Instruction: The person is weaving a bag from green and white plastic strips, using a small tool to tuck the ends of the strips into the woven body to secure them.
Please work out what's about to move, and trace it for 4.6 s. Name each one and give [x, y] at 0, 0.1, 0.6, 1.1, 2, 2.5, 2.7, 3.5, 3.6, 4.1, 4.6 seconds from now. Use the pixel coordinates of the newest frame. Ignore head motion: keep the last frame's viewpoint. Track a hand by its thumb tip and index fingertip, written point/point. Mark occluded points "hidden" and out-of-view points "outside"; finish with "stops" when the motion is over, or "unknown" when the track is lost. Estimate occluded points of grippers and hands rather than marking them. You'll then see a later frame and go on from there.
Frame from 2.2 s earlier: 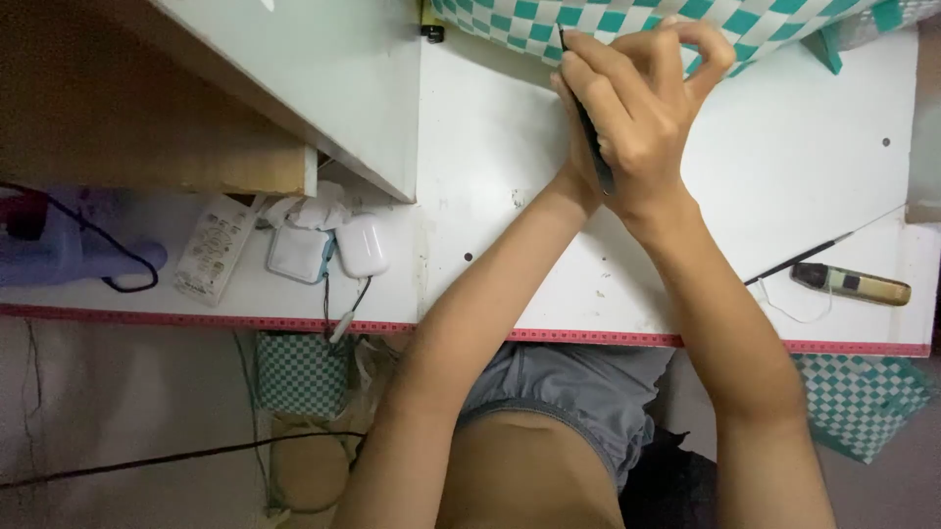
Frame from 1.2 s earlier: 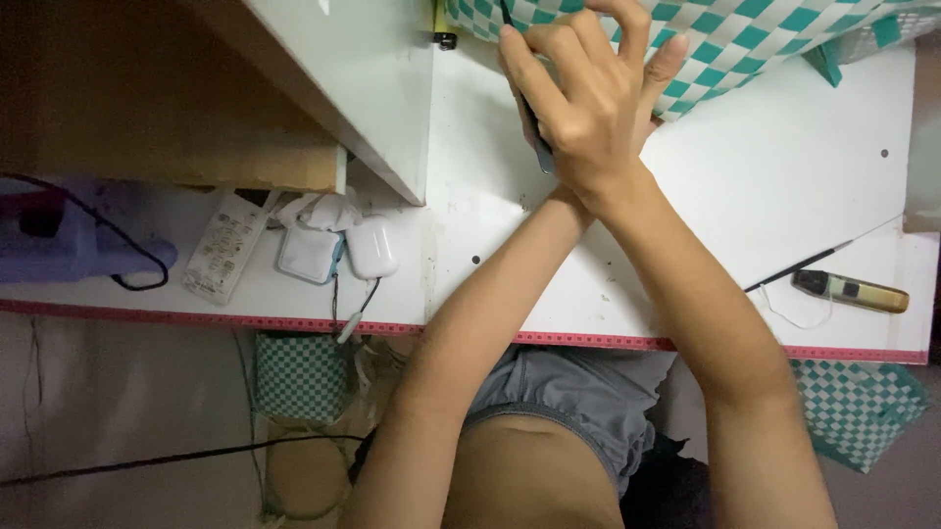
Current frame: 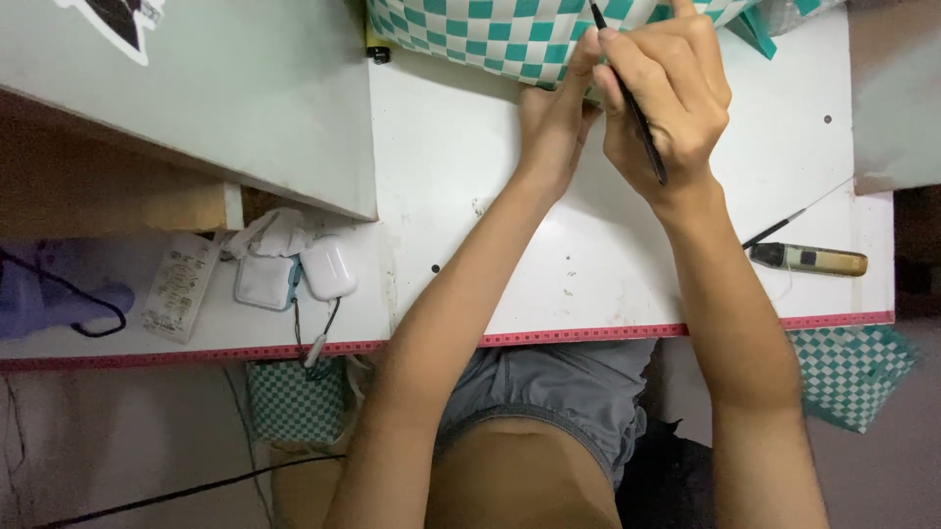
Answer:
black tweezers: [629, 97] [631, 97] [618, 90] [635, 88] [679, 96] [640, 138] [599, 121] [624, 100] [624, 103] [645, 92] [608, 118]
left hand: [595, 35]/[599, 67] [595, 35]/[603, 56] [590, 38]/[586, 69] [572, 30]/[589, 43] [566, 27]/[581, 21] [563, 28]/[574, 47] [563, 46]/[566, 59] [565, 30]/[576, 41] [564, 31]/[573, 40] [562, 29]/[580, 26] [559, 25]/[571, 36]
right hand: [609, 68]/[600, 42] [608, 66]/[598, 41] [595, 53]/[585, 41] [603, 63]/[593, 52] [649, 68]/[637, 44] [610, 118]/[595, 94] [565, 94]/[558, 56] [593, 73]/[588, 41] [594, 75]/[587, 43] [614, 59]/[598, 12] [575, 97]/[576, 78]

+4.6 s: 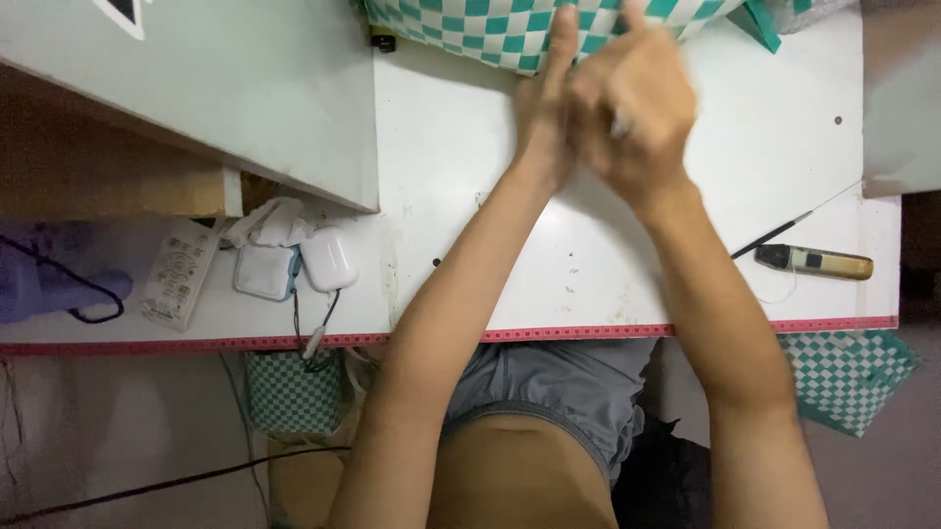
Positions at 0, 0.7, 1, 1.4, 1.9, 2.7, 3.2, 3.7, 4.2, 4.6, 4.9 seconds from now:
black tweezers: [617, 110] [667, 82] [663, 62] [696, 44] [688, 38] [678, 31] [733, 71] [681, 91] [671, 78] [663, 88] [715, 85]
left hand: [569, 14]/[580, 26] [561, 18]/[581, 15] [563, 13]/[587, 19] [562, 17]/[586, 17] [563, 17]/[584, 12] [567, 23]/[593, 31] [564, 30]/outside [560, 20]/[585, 12] [556, 21]/[590, 14] [558, 21]/[591, 19] [558, 24]/outside
right hand: [585, 88]/[586, 69] [630, 42]/outside [628, 6]/outside [647, 3]/outside unknown

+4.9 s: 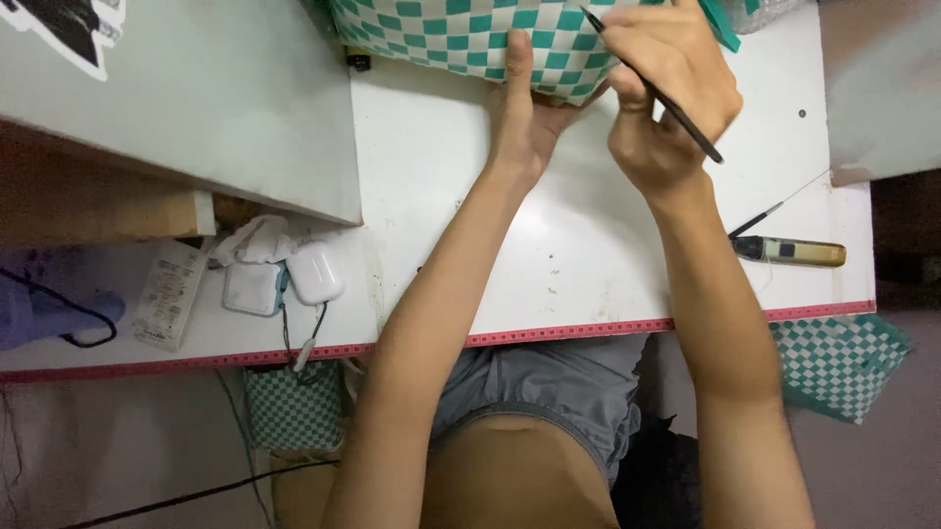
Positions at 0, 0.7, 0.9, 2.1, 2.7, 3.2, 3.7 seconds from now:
large green and white woven bag: [497, 37] [494, 40] [492, 39] [506, 15] [515, 13] [523, 12] [542, 29]
black tweezers: [656, 88] [687, 101] [682, 103] outside hidden hidden hidden
left hand: [516, 38]/[541, 10] [510, 35]/[557, 8] [513, 29]/[569, 8] [526, 37]/[564, 18] [537, 101]/[538, 106] outside outside
right hand: [622, 76]/[605, 43] [662, 86]/[648, 43] [657, 81]/[642, 43] outside/[850, 8] unknown

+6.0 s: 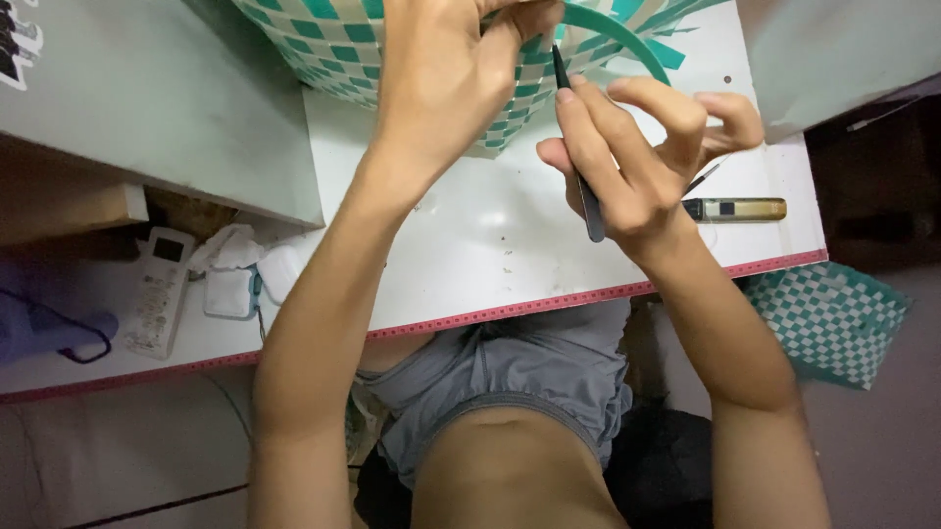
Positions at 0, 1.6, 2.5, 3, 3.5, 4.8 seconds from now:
black tweezers: [578, 147] [646, 184] [596, 67] [601, 76] [600, 78] [616, 102]
right hand: [541, 154]/[560, 102] [634, 189]/[624, 134] [545, 56]/[563, 65] [550, 48]/[567, 85] [545, 74]/[572, 76] [578, 55]/[628, 21]

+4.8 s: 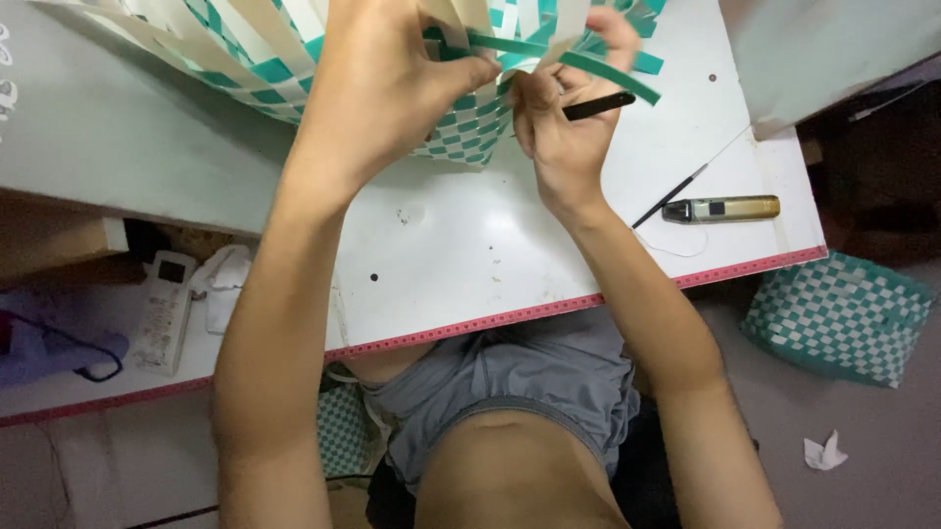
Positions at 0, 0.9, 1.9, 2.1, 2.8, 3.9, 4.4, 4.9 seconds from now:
left hand: [496, 59]/[454, 72] [492, 65]/[460, 76] [485, 20]/[467, 46] [469, 21]/[469, 40] [459, 4]/[463, 18] [470, 13]/[472, 3] [469, 11]/outside outside/[448, 15]
right hand: [537, 68]/[585, 31] [504, 72]/[503, 90] [530, 58]/[538, 60] [518, 74]/[540, 36] [529, 78]/[547, 79] [524, 59]/[565, 29] [521, 66]/[529, 50] [525, 67]/[535, 90]

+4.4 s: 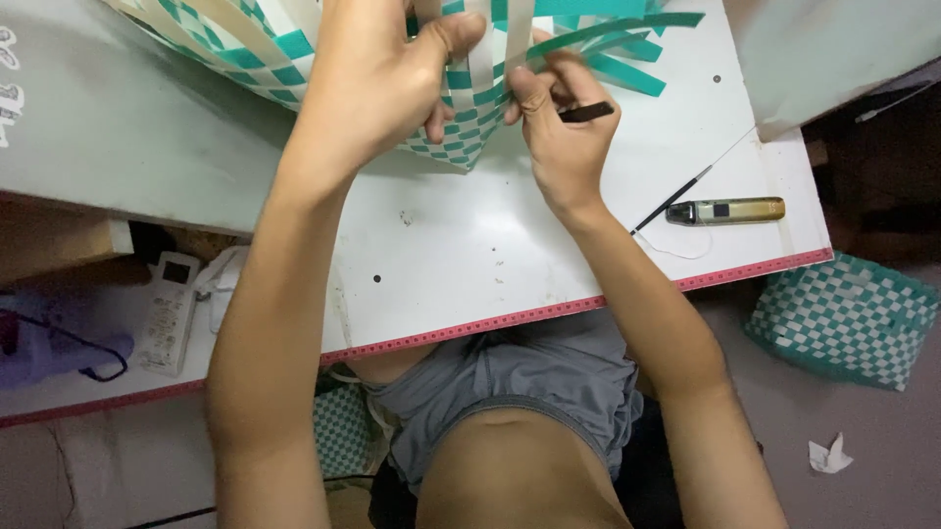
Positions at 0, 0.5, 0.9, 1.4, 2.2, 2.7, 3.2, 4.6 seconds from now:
black tweezers: [570, 116] [584, 112] [588, 104] [598, 100] [593, 106] [571, 113] [561, 119] [585, 106]
left hand: [466, 18]/outside outside/[444, 22] [472, 9]/outside [477, 10]/[442, 13] [484, 14]/[473, 52] [480, 53]/[483, 75] [493, 55]/[499, 76] [502, 60]/[491, 71]
right hand: [520, 72]/[528, 55] [523, 73]/[533, 96] [545, 58]/[562, 49] [540, 52]/[560, 83] [537, 59]/[545, 74] [510, 81]/[523, 86] [522, 82]/[533, 82] [532, 64]/[552, 68]

